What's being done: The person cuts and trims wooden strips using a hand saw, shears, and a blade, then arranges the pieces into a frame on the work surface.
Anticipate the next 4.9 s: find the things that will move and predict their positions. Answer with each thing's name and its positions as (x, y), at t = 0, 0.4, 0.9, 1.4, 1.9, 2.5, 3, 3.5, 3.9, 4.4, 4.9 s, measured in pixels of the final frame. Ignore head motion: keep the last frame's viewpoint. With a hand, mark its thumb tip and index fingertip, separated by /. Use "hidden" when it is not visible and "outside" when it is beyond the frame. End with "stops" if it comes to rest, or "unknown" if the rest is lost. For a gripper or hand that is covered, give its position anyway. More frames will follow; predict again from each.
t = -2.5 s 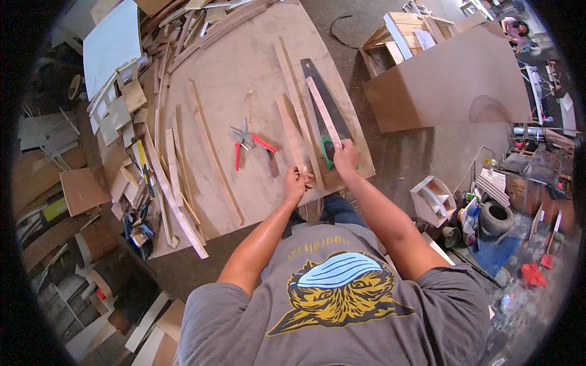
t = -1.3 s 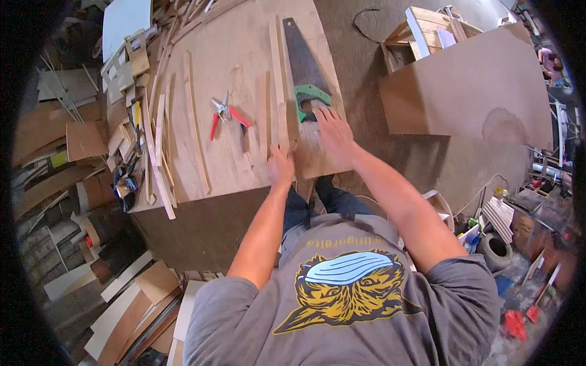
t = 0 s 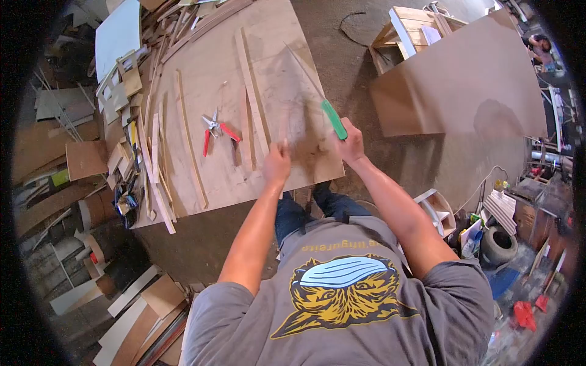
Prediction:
hand saw with green handle: (319, 93) (338, 107) (291, 83) stops
long wooden strip: (254, 96) (254, 96) (254, 96) (239, 99) (199, 61) (130, 121) (168, 193) (199, 166) (175, 198) (178, 200) (186, 204)
short wooden strip: (283, 135) (294, 130) (293, 144) stops
small dark flat sanding piece: (235, 154) (235, 154) (235, 154) (235, 154) (228, 149) (177, 52) (203, 99) (253, 79) (256, 112) (276, 106) (268, 119)
left hand: (287, 144)/(278, 147) (301, 136)/(291, 132) (260, 148)/(271, 137) (260, 137)/(263, 135) (210, 61)/(210, 53) (107, 103)/(130, 114) (177, 137)/(198, 148) (205, 135)/(220, 158) (229, 153)/(216, 160) (227, 158)/(218, 167) (232, 157)/(225, 169)
right hand: (334, 131)/(339, 128) (348, 142)/(351, 136) (309, 125)/(301, 112) (261, 179)/(255, 171) (230, 163)/(227, 156) (160, 87)/(163, 68) (222, 107)/(199, 93) (258, 102)/(236, 81) (270, 124)/(246, 109) (277, 132)/(259, 115) (268, 146)/(254, 130)

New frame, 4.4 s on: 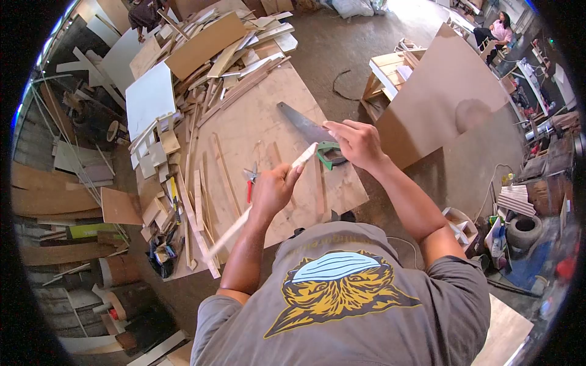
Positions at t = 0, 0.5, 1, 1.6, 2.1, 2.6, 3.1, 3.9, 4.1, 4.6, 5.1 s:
long wooden strip: (255, 207) (261, 210) (262, 208) (296, 192) (344, 173) (360, 168) (353, 169) (320, 183) (315, 165) (327, 106) (354, 127)
small dark flat sanding piece: (326, 129) (324, 136) (330, 145) (384, 128) (406, 137) (398, 150) (399, 148) (416, 149) (396, 151) (422, 170) (424, 157)
left hand: (299, 165)/(286, 179) (301, 165)/(290, 182) (314, 165)/(298, 177) (358, 158)/(338, 169) (381, 154)/(362, 166) (384, 155)/(369, 174) (378, 156)/(361, 173) (383, 174)/(364, 178) (392, 181)/(372, 173) (315, 83)/(285, 68) (359, 75)/(380, 85)
right hand: (332, 140)/(322, 129) (329, 147)/(321, 138) (343, 144)/(336, 134) (389, 138)/(390, 126) (409, 149)/(410, 138) (416, 152)/(417, 141) (408, 157)/(409, 147) (422, 156)/(423, 153) (405, 158)/(409, 159) (422, 176)/(419, 178) (425, 164)/(427, 155)

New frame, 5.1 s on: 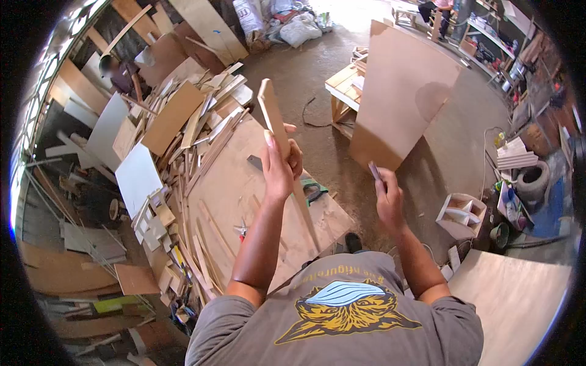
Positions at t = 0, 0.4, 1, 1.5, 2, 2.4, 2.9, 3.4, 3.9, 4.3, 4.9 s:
long wooden strip: (291, 174) (326, 177) (341, 192) (323, 204) (290, 209) (231, 240) (229, 266) (232, 261) (238, 259) (229, 258) (231, 258)
long wooden strip: (218, 234) (218, 234) (218, 234) (218, 234) (218, 234) (218, 234) (218, 234) (228, 247) (251, 234) (273, 207) (276, 207)
small dark flat sanding piece: (375, 173) (358, 112) (398, 138) (402, 152) (331, 190) (266, 250) (241, 258) (242, 257) (255, 237) (287, 216) (292, 216)
left hand: (265, 134)/(294, 130) (335, 153)/(349, 156) (356, 179)/(358, 177) (362, 186)/(361, 172) (304, 194)/(298, 197) (211, 200)/(216, 207) (208, 238)/(216, 243) (235, 255)/(230, 260) (231, 239)/(232, 246) (215, 235)/(223, 244) (219, 236)/(225, 241)
right hand: (379, 179)/(379, 170) (369, 133)/(366, 112) (400, 157)/(399, 142) (407, 161)/(405, 148) (333, 195)/(334, 191) (261, 259)/(267, 255) (239, 264)/(243, 264) (241, 261)/(247, 261) (252, 241)/(254, 237) (282, 219)/(285, 222) (287, 218)/(291, 219)

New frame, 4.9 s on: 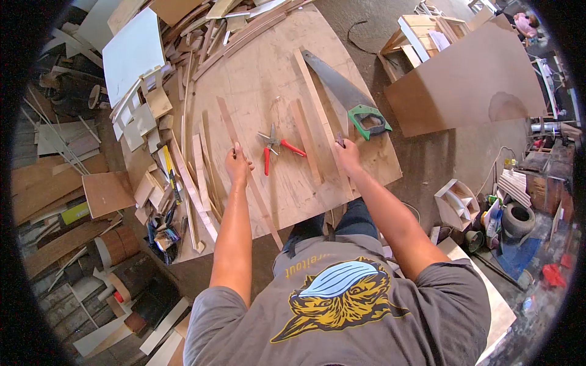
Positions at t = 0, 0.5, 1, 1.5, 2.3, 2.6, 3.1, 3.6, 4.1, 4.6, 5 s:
long wooden strip: (248, 177) (245, 178) (238, 186) (297, 172) (263, 153) (255, 147) (250, 148) (250, 148) (243, 150) stops
long wooden strip: (325, 125) (282, 130) (241, 150) (245, 152) (237, 151) stops
short wooden strip: (355, 154) (355, 154) (355, 154) (355, 154) (355, 154) (355, 154) (355, 154) (355, 154) (355, 154) (344, 151) (321, 141)
small dark flat sanding piece: (341, 143) (294, 150) (254, 170) (300, 141) (266, 143) (271, 141) (266, 132) (272, 129) stops
left hand: (238, 144)/(244, 151) (231, 145)/(237, 151) (218, 154)/(227, 160) (260, 118)/(260, 121) (248, 165)/(241, 153) (259, 166)/(248, 153) (257, 167)/(247, 152) (256, 168)/(249, 151) (282, 157)/(277, 150) (313, 149)/(303, 142) (305, 149)/(297, 143)
right hand: (335, 144)/(337, 146) (293, 154)/(294, 143) (252, 176)/(252, 167) (294, 143)/(298, 139) (262, 146)/(267, 146) (270, 146)/(273, 142) (278, 146)/(285, 136) (293, 141)/(292, 137) (346, 131)/(359, 120) (345, 155)/(349, 147) (339, 158)/(337, 150)

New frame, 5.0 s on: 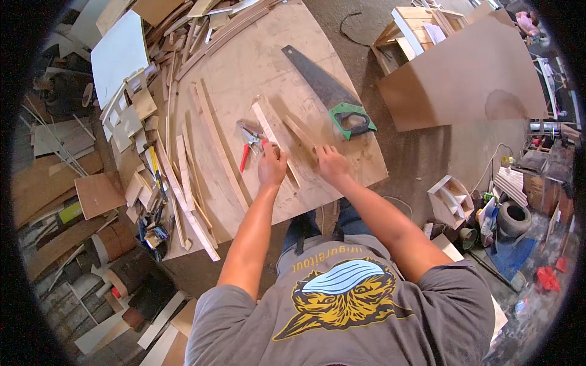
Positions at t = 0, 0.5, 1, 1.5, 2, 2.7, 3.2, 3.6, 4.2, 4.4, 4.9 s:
hand saw with green handle: (329, 91) (328, 90) (368, 91) (394, 114) (391, 115) (395, 124) (393, 122) (392, 117) (391, 114) (386, 107) (383, 105)
short wooden strip: (275, 142) (320, 148) (365, 132) (384, 128) (380, 125) (381, 124) (379, 124) (377, 122) stops
left hand: (283, 150)/(275, 144) (325, 160)/(317, 153) (356, 148)/(351, 141) (361, 110)/(353, 95) (361, 108)/(356, 93) stops
right hand: (320, 158)/(318, 150) (338, 136)/(347, 124) (394, 123)/(395, 127) (414, 141)/(419, 141) (413, 144)/(418, 144) (415, 153)/(420, 152) (413, 147)/(417, 148) (413, 142)/(417, 145) (409, 137)/(413, 137) (406, 130)/(410, 130) (402, 125)/(406, 125)

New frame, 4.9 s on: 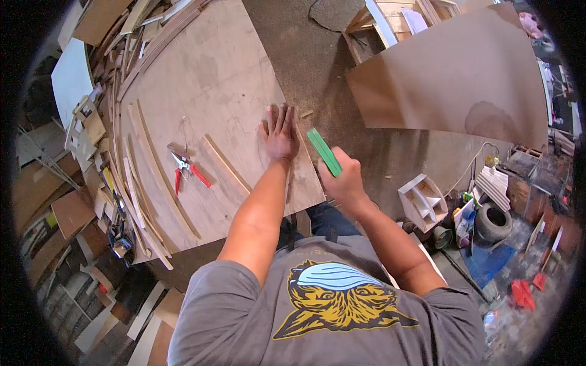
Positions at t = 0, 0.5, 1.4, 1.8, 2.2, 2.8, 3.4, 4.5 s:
hand saw with green handle: (308, 130) (311, 126) (319, 134) (326, 137) (324, 141) (331, 146) (318, 123) (328, 141)
short wooden strip: (290, 155) (290, 154) (291, 93) (289, 94) (287, 96) hidden hidden hidden
left hand: (292, 124)/(290, 108) (293, 125)/(291, 108) (291, 114)/(275, 103) stops
right hand: (323, 162)/(329, 162) (325, 157)/(333, 160) (328, 176)/(336, 172) (339, 172)/(345, 173) (339, 177)/(346, 178) (345, 182)/(353, 184) (333, 160)/(340, 161) (340, 171)/(345, 171)

